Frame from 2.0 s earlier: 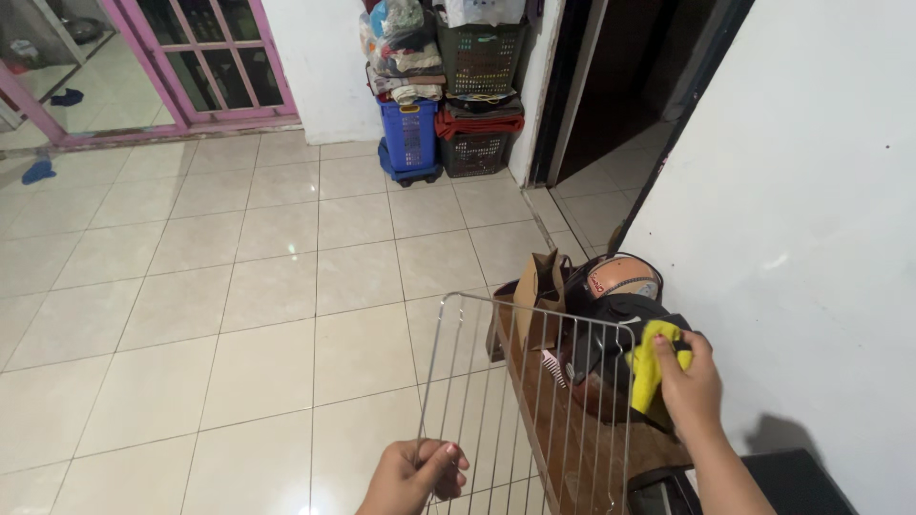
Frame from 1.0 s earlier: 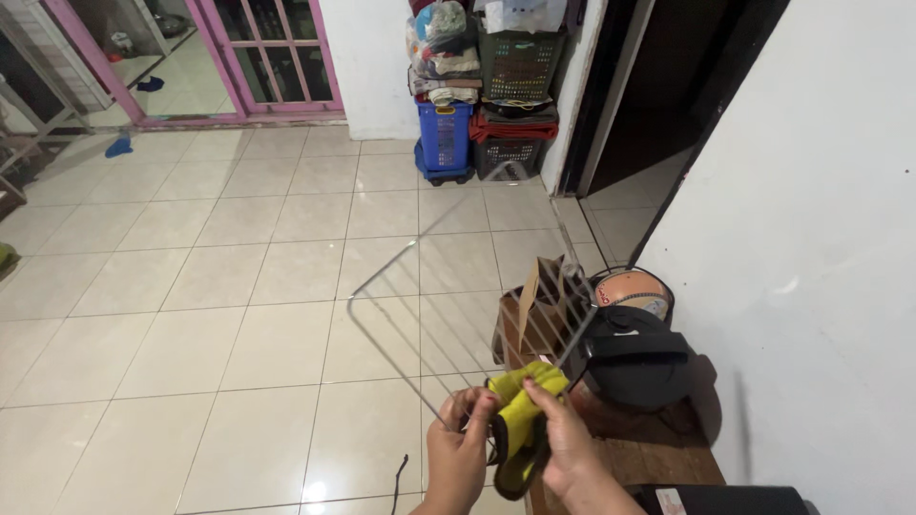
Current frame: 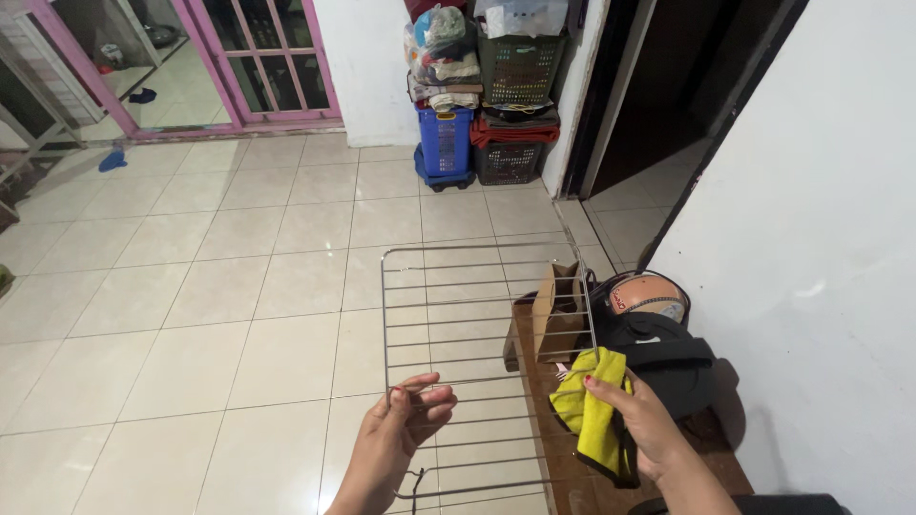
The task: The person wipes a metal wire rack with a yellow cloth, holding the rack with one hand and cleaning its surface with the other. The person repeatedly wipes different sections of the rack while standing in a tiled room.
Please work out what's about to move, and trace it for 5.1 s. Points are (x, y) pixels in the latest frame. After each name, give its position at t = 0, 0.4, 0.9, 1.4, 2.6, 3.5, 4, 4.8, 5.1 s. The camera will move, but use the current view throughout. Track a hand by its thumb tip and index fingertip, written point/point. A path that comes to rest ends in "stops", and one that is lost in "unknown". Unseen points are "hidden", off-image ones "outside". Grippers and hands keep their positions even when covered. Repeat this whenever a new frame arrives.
metal wire rack: (490, 369) (464, 345) (452, 302) (521, 355) (574, 425) (555, 433) (531, 414) (532, 443) (548, 446)
yellow cloth: (594, 409) (578, 406) (505, 434) (550, 399) (556, 452) (615, 371) (552, 372) (561, 352) (541, 346)
left hand: (397, 385)/(434, 379) (371, 364)/(411, 356) (370, 345)/(415, 333) (435, 371)/(475, 370) (478, 444)/(521, 441) (467, 436)/(507, 443) (440, 414)/(478, 427) (448, 415)/(476, 444) (454, 417)/(485, 446)
right hand: (592, 379)/(582, 370) (585, 371)/(577, 365) (508, 398)/(511, 392) (562, 387)/(583, 355) (560, 467)/(558, 429) (595, 369)/(608, 336) (548, 378)/(550, 344) (551, 331)/(568, 313) (531, 345)/(547, 318)

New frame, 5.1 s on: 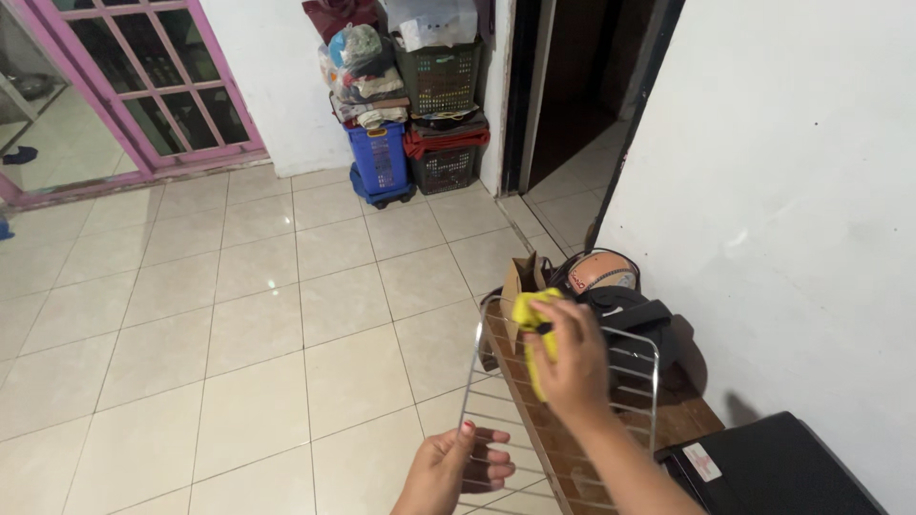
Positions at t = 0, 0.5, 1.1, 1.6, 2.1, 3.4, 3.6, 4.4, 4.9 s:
metal wire rack: (558, 426) (540, 400) (492, 334) (569, 386) (491, 356) (510, 366) (488, 366) (540, 391) (578, 380)
yellow cloth: (538, 332) (613, 360) (582, 397) (672, 397) (619, 406) (486, 364) (491, 402) (608, 336) (657, 421)
left hand: (465, 419)/(499, 440) (435, 401)/(473, 408) (461, 407)/(488, 380) (453, 434)/(499, 414) (442, 429)/(463, 404) (424, 388)/(463, 393) (403, 384)/(442, 383) (443, 394)/(482, 404) (500, 399)/(532, 400)
right hand: (529, 333)/(540, 305) (629, 330)/(641, 328) (603, 362)/(590, 360) (675, 370)/(647, 367) (625, 373)/(601, 368) (479, 394)/(473, 367) (511, 416)/(486, 387) (608, 347)/(600, 318) (676, 442)/(650, 417)

